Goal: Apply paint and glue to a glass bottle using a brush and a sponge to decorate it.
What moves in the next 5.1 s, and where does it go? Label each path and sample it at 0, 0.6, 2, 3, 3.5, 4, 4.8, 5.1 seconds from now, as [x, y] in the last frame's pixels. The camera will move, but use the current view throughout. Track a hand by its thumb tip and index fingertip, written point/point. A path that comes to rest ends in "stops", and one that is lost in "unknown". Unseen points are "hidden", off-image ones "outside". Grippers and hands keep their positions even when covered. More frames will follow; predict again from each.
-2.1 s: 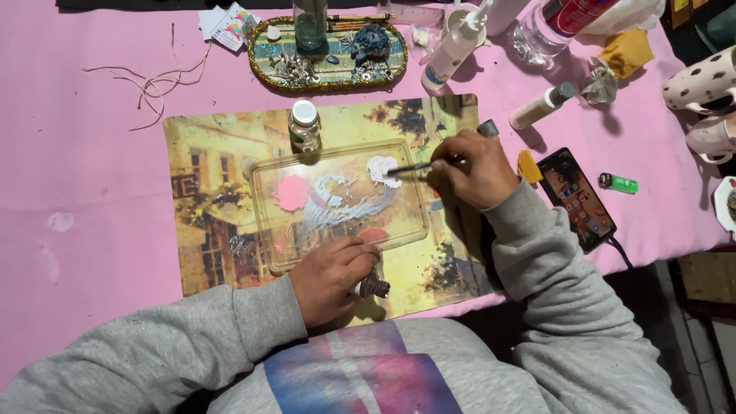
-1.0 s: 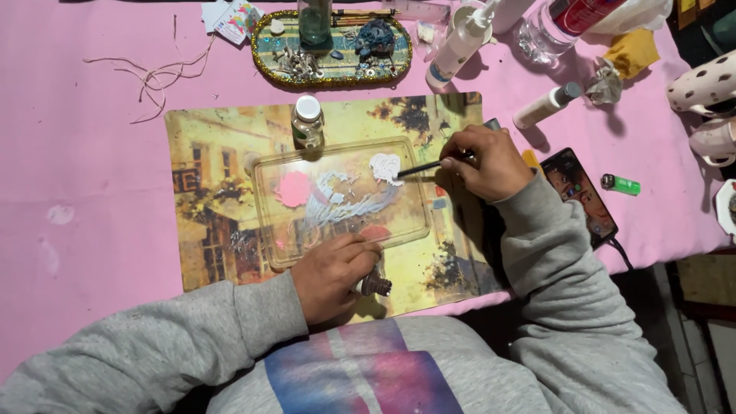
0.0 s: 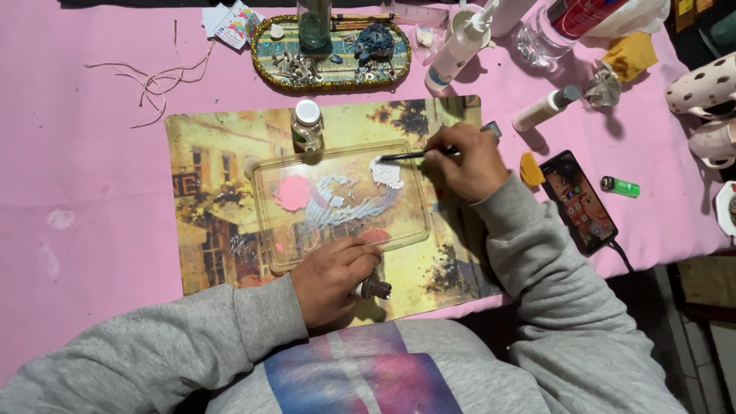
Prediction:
black-handled paintbrush: [419, 154] [438, 159] [427, 165] stops
dark-necked paint bottle with label: [368, 287] [368, 286] [367, 286] [367, 285] [367, 285] [340, 249] [345, 243] [349, 243]
grey bottle cap: [491, 129] [491, 129] [491, 129] [491, 129] [491, 129] [491, 129] [386, 218] [379, 225]
left hand: [354, 290]/[375, 263] [356, 291]/[375, 263] [359, 288]/[377, 263] [356, 293]/[376, 261] [361, 293]/[377, 262] [375, 255]/[347, 258] [381, 253]/[374, 242] [376, 257]/[367, 241]
right hand: [432, 152]/[435, 145] [448, 156]/[450, 150] [437, 168]/[439, 156] [430, 177]/[432, 160] [443, 174]/[445, 153] [552, 123]/[554, 113] [396, 227]/[390, 201] [394, 231]/[380, 210]

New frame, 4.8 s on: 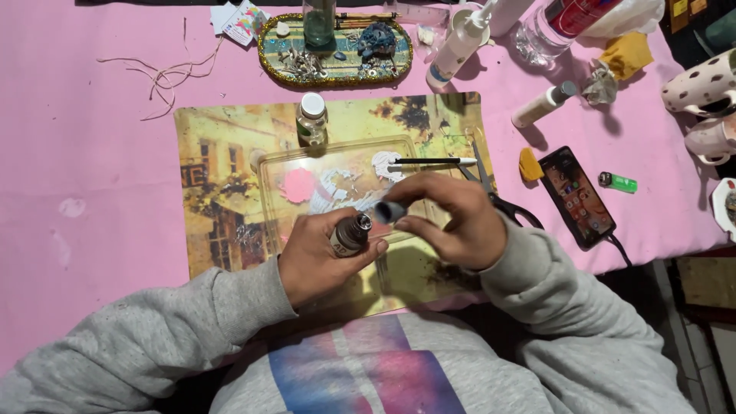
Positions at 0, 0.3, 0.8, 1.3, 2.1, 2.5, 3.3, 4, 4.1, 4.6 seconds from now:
black-handled paintbrush: [432, 161] [432, 161] [432, 161] [432, 161] [432, 161] [432, 161] [432, 161] [449, 147] [514, 121] [560, 161]
dark-necked paint bottle with label: [348, 237] [354, 238] [357, 249] [360, 255] [363, 262] [429, 166] [519, 83] [524, 88] stops
grey bottle cap: [390, 212] [383, 217] [373, 241] [381, 246] [382, 258] [467, 162] [546, 62] [550, 70] stops
left hand: [383, 248]/[377, 237] [378, 252]/[369, 236] [366, 266]/[360, 247] [370, 269]/[361, 252] [372, 277]/[363, 258] [394, 272]/[347, 165] [380, 262]/[366, 250] [378, 264]/[361, 257] stops
right hand: [399, 221]/[393, 195] [397, 225]/[384, 203] [371, 265]/[371, 225] [378, 272]/[374, 226] [375, 268]/[371, 234] [451, 175]/[456, 158] [520, 82]/[552, 68] [455, 163]/[455, 151] [503, 141]/[502, 141] [535, 175]/[558, 170]

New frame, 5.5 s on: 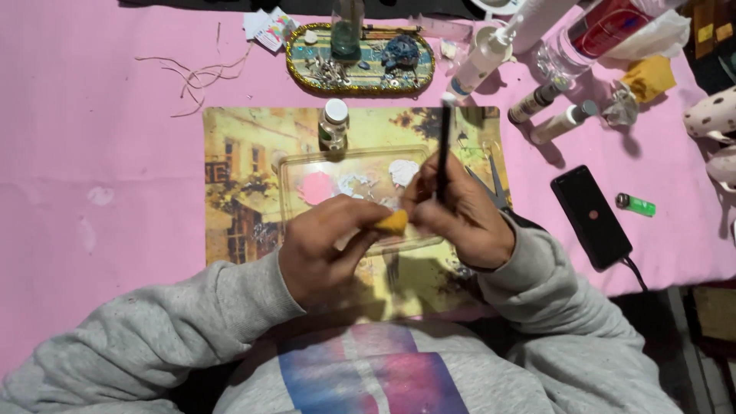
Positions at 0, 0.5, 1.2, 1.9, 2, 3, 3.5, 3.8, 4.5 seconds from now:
black-handled paintbrush: [443, 161] [419, 217] [419, 211] [417, 210] [419, 210] [428, 206] [446, 188] [427, 214] [414, 222]
small yellow sponge piece: [392, 222] [370, 215] [368, 217] [367, 216] [369, 217] [364, 211] [367, 206] [372, 209] [365, 210]
left hand: [383, 235]/[387, 211] [363, 227]/[374, 212] [359, 228]/[369, 216] [361, 230]/[371, 216] [362, 230]/[371, 217] [346, 229]/[362, 210] [348, 225]/[360, 206] [362, 224]/[371, 211] [359, 222]/[368, 209]
right hand: [413, 221]/[422, 195] [419, 215]/[412, 220] [423, 215]/[423, 206] [420, 215]/[423, 208] [419, 214]/[426, 208] [440, 209]/[443, 205] [455, 192]/[462, 191] [427, 213]/[424, 215] [414, 213]/[410, 237]

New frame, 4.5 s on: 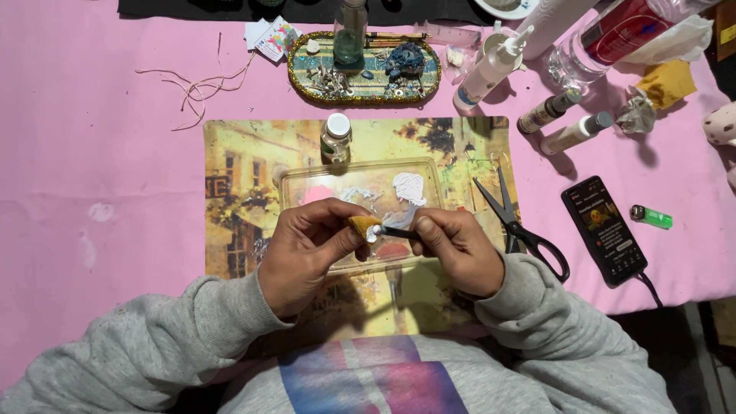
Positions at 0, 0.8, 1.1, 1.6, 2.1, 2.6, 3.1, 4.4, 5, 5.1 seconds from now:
black-handled paintbrush: [417, 236] [426, 231] [422, 229] [451, 213] [408, 238] [407, 242] [410, 257] [513, 175] stops
small yellow sponge piece: [366, 227] [368, 228] [369, 226] [371, 234] [370, 236] [376, 236] [368, 239] [376, 206] [400, 200] [425, 181]
left hand: [361, 233]/[371, 220] [364, 236]/[375, 222] [364, 234]/[373, 225] [366, 241]/[376, 230] [368, 244]/[377, 231] [371, 239]/[370, 226] [367, 238]/[367, 229] [361, 218]/[366, 201] [394, 221]/[397, 210] [389, 216]/[395, 209]
right hand: [418, 224]/[415, 247] [432, 224]/[423, 235] [422, 227]/[422, 228] [436, 212]/[445, 208] [413, 234]/[408, 247] [419, 233]/[405, 254] [407, 255]/[417, 262] [513, 176]/[520, 174] [405, 222]/[400, 203] [424, 204]/[421, 187]

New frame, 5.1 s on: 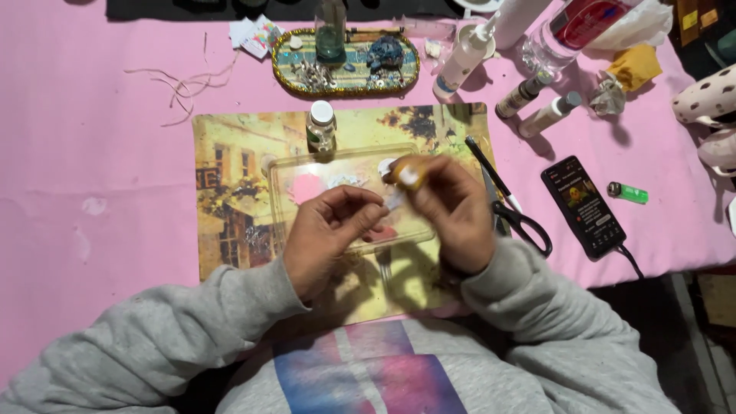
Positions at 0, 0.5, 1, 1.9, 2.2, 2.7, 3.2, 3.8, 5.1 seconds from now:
small yellow sponge piece: [408, 174] [398, 165] [391, 163] [397, 181] [398, 179] [393, 172] [410, 168] [413, 157] [414, 212]
small clear glass bottle with silver lid: [321, 130] [321, 130] [321, 130] [321, 130] [321, 130] [321, 130] [321, 130] [322, 128] [348, 231]
left hand: [375, 211]/[381, 204] [369, 272]/[383, 248] [370, 274]/[384, 248] [372, 274]/[383, 249] [371, 273]/[383, 248] [370, 273]/[382, 247] [310, 167]/[317, 139] [322, 141]/[323, 100] [376, 262]/[347, 175]
right hand: [409, 197]/[405, 180] [407, 175]/[402, 158] [400, 174]/[395, 161] [401, 194]/[398, 181] [406, 193]/[395, 179] [412, 183]/[396, 161] [426, 159]/[415, 160] [420, 157]/[408, 147] [432, 220]/[429, 196]

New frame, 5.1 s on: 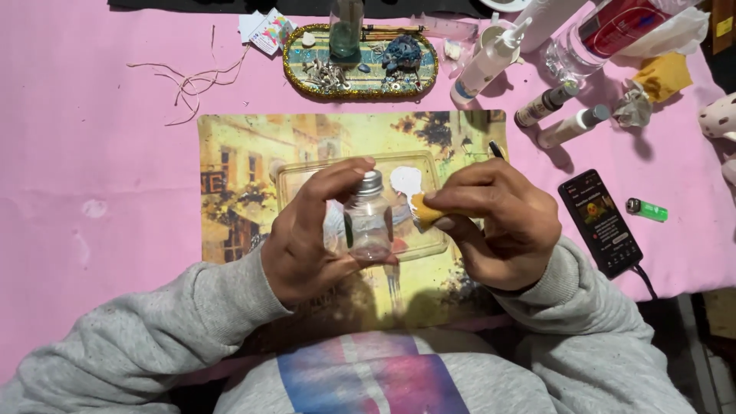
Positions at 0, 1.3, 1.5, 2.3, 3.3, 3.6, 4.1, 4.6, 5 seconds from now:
small yellow sponge piece: [424, 208] [401, 225] [399, 225] [396, 222] [403, 216] [401, 224] [422, 212] [400, 227] [399, 226]
small clear glass bottle with silver lid: [368, 221] [368, 234] [366, 232] [366, 233] [372, 238] stops
left hand: [385, 257]/[358, 169] [380, 250]/[370, 209] [380, 249]/[372, 208] [380, 246]/[370, 203] [386, 260]/[371, 207] [382, 267]/[379, 204] [392, 255]/[366, 209] [386, 258]/[382, 201] [384, 261]/[373, 198]
right hand: [442, 216]/[440, 192] [417, 230]/[408, 217] [412, 230]/[403, 218] [409, 229]/[402, 216] [420, 218]/[410, 209] [421, 226]/[406, 213] [441, 216]/[431, 202] [420, 232]/[412, 221] [416, 230]/[411, 219]

